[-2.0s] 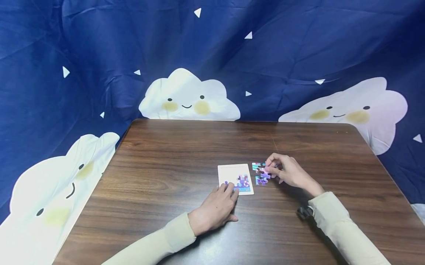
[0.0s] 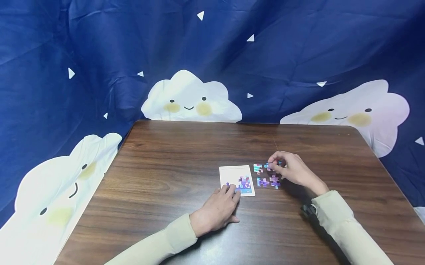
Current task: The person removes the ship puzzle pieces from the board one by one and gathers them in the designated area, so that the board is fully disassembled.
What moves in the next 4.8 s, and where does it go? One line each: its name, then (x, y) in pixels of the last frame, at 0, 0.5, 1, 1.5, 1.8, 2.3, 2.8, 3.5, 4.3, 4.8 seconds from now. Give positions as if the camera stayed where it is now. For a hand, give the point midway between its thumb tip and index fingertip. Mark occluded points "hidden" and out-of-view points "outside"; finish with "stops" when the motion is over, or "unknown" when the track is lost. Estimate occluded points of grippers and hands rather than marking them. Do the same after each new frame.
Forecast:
purple and white puzzle piece: (245, 181) (245, 181) (245, 181) (245, 181) (245, 181) (245, 181) (245, 180) (245, 180) (247, 178) (259, 172)
right hand: (274, 165) (259, 167) (254, 173) (251, 175) (251, 177) (249, 180) (250, 182) (250, 181) (251, 180) (262, 170)

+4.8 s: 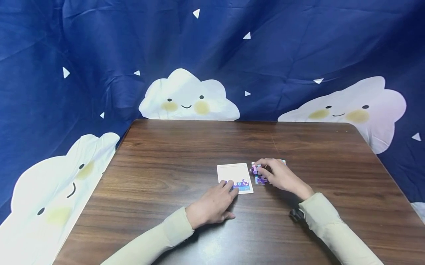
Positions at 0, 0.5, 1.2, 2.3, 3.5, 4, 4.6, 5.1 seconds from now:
purple and white puzzle piece: (256, 170) (272, 169) (286, 175) (286, 179) stops
left hand: (241, 204) (242, 202) (252, 210) (254, 218) (254, 223) stops
right hand: (260, 167) (279, 168) (290, 174) (288, 175) (239, 173) (235, 178) (234, 181) (234, 181)

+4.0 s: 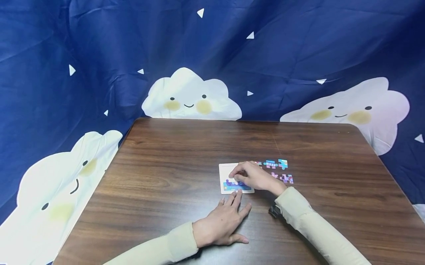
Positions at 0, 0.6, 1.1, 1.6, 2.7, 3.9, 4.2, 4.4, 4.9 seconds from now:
blue corner puzzle piece with purple tab: (228, 185) (228, 186) (228, 186) (229, 186) (244, 178) (262, 190) stops
right hand: (237, 177) (236, 180) (236, 180) (235, 180) (251, 173) (271, 186) (267, 188) stops

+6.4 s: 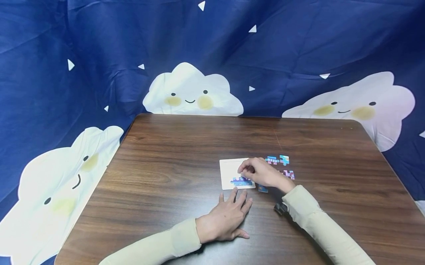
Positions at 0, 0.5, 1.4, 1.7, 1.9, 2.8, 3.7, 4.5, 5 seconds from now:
blue ship hull edge puzzle piece: (237, 182) (237, 182) (238, 182) (238, 182) (238, 181) (254, 177) (277, 186) stops
right hand: (246, 172) (245, 175) (246, 178) (246, 179) (246, 179) (260, 173) (284, 183) (283, 184) (278, 178)

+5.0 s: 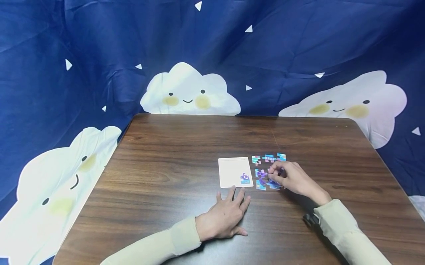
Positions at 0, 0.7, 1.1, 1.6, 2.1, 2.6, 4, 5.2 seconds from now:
blue corner puzzle piece with life ring: (245, 179) (245, 179) (245, 179) (245, 179) (245, 178) (245, 177) (255, 173) (289, 182)
right hand: (275, 176) (257, 168) (251, 171) (249, 176) (248, 179) (247, 178) (257, 171) (292, 178)

